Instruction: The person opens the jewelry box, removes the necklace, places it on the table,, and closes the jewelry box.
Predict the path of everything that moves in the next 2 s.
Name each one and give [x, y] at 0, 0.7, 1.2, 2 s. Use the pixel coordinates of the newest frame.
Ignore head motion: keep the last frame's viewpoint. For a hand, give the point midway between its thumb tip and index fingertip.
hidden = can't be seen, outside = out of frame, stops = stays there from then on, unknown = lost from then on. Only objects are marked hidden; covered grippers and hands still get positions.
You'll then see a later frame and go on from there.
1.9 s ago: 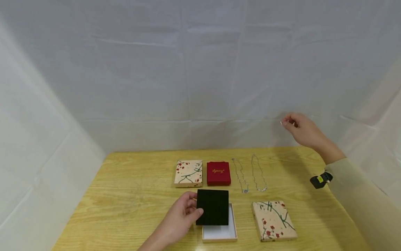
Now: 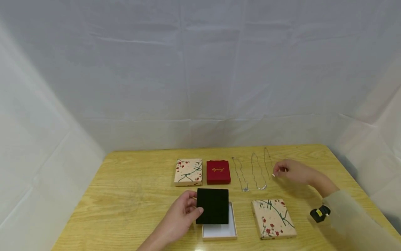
right hand: [266, 173] [266, 185] [266, 185] [261, 175]

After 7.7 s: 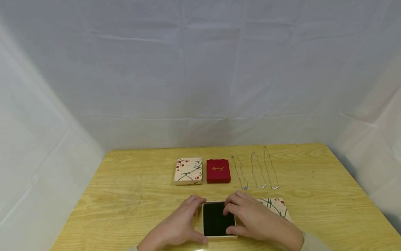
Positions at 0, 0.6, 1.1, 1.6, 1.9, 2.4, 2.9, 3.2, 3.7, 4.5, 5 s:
cream floral box lid: [275, 209] [275, 209] [275, 209] [275, 209] [275, 209] [272, 218] [272, 217] [269, 213] [258, 209] [227, 212] [219, 215]
cream box base with white interior: [219, 220] [219, 220] [219, 220] [219, 221] [220, 221] [220, 222] [221, 221] [221, 221] [222, 221] [215, 227] [213, 237]
right hand: [219, 219] [220, 220] [220, 218] [233, 211] [245, 213] [258, 215] [258, 213] [256, 208] [243, 204] [217, 208] [209, 211]

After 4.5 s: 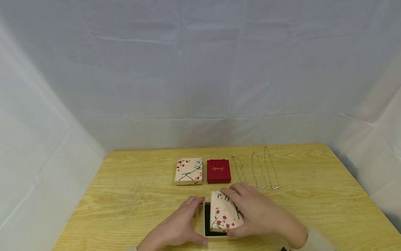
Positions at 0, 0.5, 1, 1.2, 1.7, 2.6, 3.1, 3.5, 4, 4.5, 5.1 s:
cream floral box lid: [227, 211] [219, 214] [217, 216] [218, 216] [218, 217] [218, 220] [218, 220] [217, 219] [218, 213] stops
cream box base with white interior: [216, 226] [214, 236] [214, 236] [214, 236] [216, 237] [217, 240] [217, 240] hidden hidden hidden hidden
left hand: [202, 215] [201, 214] [201, 212] [201, 212] [204, 214] [205, 217] [205, 218] [203, 208] [201, 201] [200, 199] [201, 203]
right hand: [217, 208] [209, 211] [208, 212] [208, 212] [210, 214] [211, 217] [211, 217] [211, 216] [210, 210] stops

